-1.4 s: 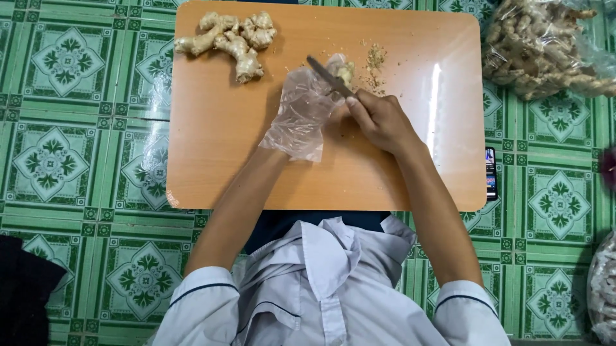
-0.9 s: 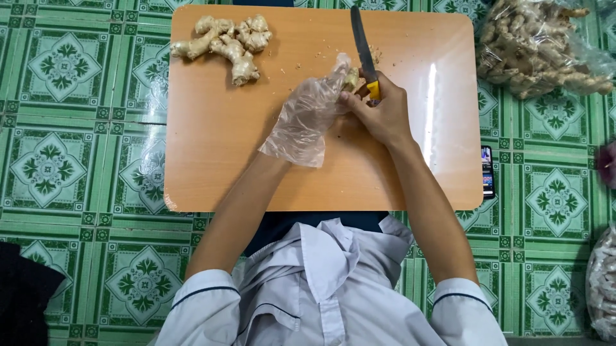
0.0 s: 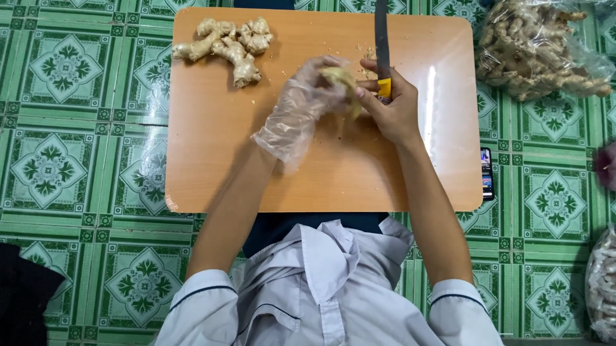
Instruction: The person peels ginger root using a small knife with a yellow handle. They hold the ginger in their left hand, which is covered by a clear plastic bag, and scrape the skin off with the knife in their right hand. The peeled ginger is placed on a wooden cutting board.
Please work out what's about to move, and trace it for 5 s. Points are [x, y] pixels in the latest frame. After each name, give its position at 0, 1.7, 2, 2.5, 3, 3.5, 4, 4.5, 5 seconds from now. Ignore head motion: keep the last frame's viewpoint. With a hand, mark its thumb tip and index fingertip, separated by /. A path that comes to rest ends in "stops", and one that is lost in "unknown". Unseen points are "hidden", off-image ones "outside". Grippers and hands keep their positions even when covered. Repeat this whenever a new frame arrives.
small knife with yellow handle: [383, 60] [348, 74] [344, 76] [335, 88] [339, 87] [352, 72] [337, 82] [337, 87] [346, 75]
partly peeled ginger piece: [346, 86] [332, 80] stops
left hand: [344, 98]/[341, 61] [319, 67]/[344, 69] [315, 65]/[343, 69] [314, 68]/[323, 79] [312, 73]/[326, 73] [312, 67]/[329, 70] [318, 66]/[340, 64] [316, 78]/[324, 73] [316, 73]/[330, 75]
right hand: [352, 96]/[366, 63] [352, 95]/[349, 101] [348, 97]/[346, 105] [347, 97]/[344, 103] [347, 95]/[346, 104] [347, 96]/[345, 105] [343, 97]/[342, 101] [349, 93]/[346, 105] [345, 94]/[343, 107]

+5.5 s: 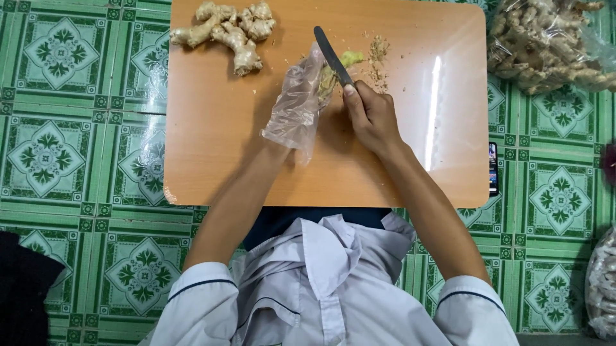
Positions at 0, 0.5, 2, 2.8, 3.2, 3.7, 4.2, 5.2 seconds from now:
small knife with yellow handle: [343, 75] [342, 75] [340, 68] [342, 71] [333, 83] [330, 84] [359, 78] [406, 73]
partly peeled ginger piece: [334, 70] [334, 71] [346, 68] [344, 78] [337, 90] [335, 91] [323, 80] [278, 52]
left hand: [322, 61]/[333, 71] [326, 60]/[331, 79] [332, 60]/[331, 81] [335, 57]/[340, 59] [335, 62]/[345, 60] [346, 63]/[355, 72] [322, 47]/[333, 38] [261, 20]/[277, 14]
right hand: [349, 86]/[347, 112] [348, 87]/[351, 115] [348, 82]/[354, 115] [327, 102]/[350, 112] [327, 103]/[351, 112] [318, 108]/[346, 104] [341, 96]/[355, 104] [378, 77]/[385, 69]

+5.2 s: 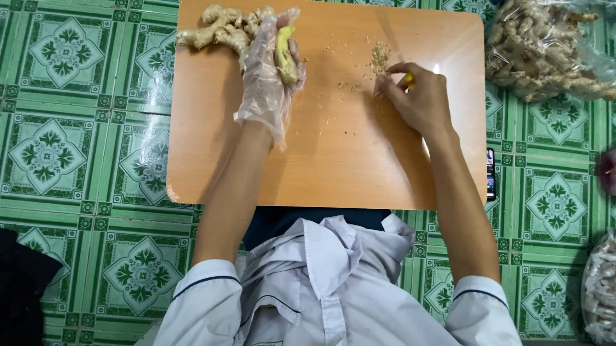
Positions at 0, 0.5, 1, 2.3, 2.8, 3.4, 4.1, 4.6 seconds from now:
small knife with yellow handle: [408, 79] [334, 85] [333, 83] [328, 77] [325, 80] [331, 81] [402, 65] [361, 61]
partly peeled ginger piece: [285, 55] [314, 71] [321, 72] [324, 70] [320, 66] [313, 64] [306, 66] [322, 62]
left hand: [270, 23]/[285, 18] [310, 47]/[328, 36] [325, 69]/[328, 39] [324, 86]/[297, 49] [316, 76]/[307, 52] [291, 52]/[320, 35] [297, 33]/[324, 37] [315, 59]/[323, 29]
right hand: [381, 81]/[388, 74] [345, 101]/[342, 81] [337, 103]/[338, 72] [334, 103]/[336, 69] [335, 105]/[332, 71] [341, 105]/[340, 71] [404, 85]/[405, 53] [335, 93]/[345, 75]

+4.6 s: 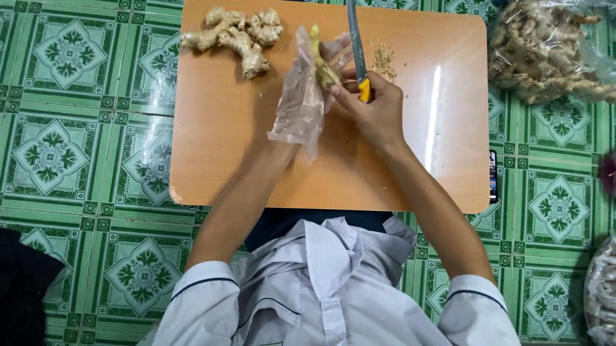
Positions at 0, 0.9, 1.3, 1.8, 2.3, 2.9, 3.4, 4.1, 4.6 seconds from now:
small knife with yellow handle: [360, 63] [376, 66] [401, 54] [365, 67] [359, 65] [360, 64] stops
partly peeled ginger piece: [321, 63] [338, 91] [359, 74] [349, 62] [351, 56] stops
left hand: [314, 61]/[323, 30] [327, 73]/[347, 64] [357, 88]/[355, 56] [326, 64]/[342, 50] [330, 51]/[334, 54] [336, 57]/[348, 53] [332, 54]/[344, 54] [333, 58]/[343, 50] [332, 62]/[341, 50]
right hand: [334, 94]/[344, 77] [354, 88]/[372, 67] [373, 79]/[379, 67] [370, 82]/[370, 83] [360, 83]/[364, 83] [367, 80]/[367, 82] stops

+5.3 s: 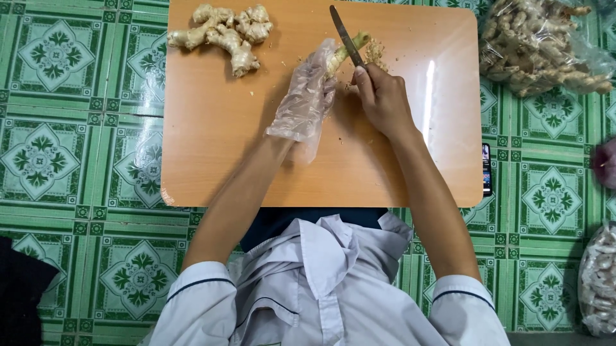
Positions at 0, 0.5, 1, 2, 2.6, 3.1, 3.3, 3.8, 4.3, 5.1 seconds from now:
small knife with yellow handle: [354, 56] [354, 59] [344, 69] [352, 51] [355, 56] [356, 52] [357, 52] [353, 60] [352, 59] [413, 52]
partly peeled ginger piece: [346, 52] [346, 49] [346, 48] [353, 53] [357, 51] [357, 51] [361, 53] [361, 56] stops
left hand: [325, 55]/[333, 44] [328, 51]/[351, 41] [327, 52]/[346, 40] [335, 57]/[349, 42] [344, 66]/[351, 57] [347, 71]/[351, 59] [353, 73]/[356, 50] [353, 67]/[359, 52] [348, 69]/[350, 52] [348, 73]/[350, 42]
right hand: [360, 72]/[359, 87] [354, 79]/[352, 90] [352, 80]/[352, 90] [354, 69]/[352, 90] [357, 73]/[355, 92] [357, 78]/[355, 93] [357, 79]/[354, 94] [358, 74]/[358, 92] [356, 76]/[353, 99] [378, 71]/[391, 51]

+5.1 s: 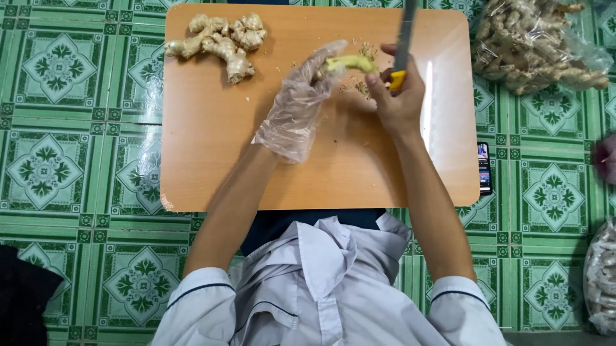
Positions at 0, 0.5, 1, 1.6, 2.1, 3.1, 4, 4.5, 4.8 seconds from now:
small knife with yellow handle: [402, 53] [376, 57] [391, 55] [372, 64] [378, 57] [357, 54] [354, 54] [346, 61] [352, 52]
partly peeled ginger piece: [350, 63] [332, 65] [349, 53] [323, 69] [325, 73] [336, 65] [338, 60] stops
left hand: [338, 77]/[340, 47] [342, 81]/[322, 31] [321, 61]/[316, 33] [318, 61]/[334, 55] [321, 53]/[339, 47] [340, 84]/[341, 57] [337, 64]/[344, 48] stops
right hand: [369, 73]/[381, 53] [356, 77]/[354, 70] [375, 65]/[370, 60] [351, 90]/[356, 87] [358, 80]/[358, 80] [357, 73]/[355, 84] [355, 73]/[354, 88] [353, 73]/[352, 85] [354, 69]/[351, 80]

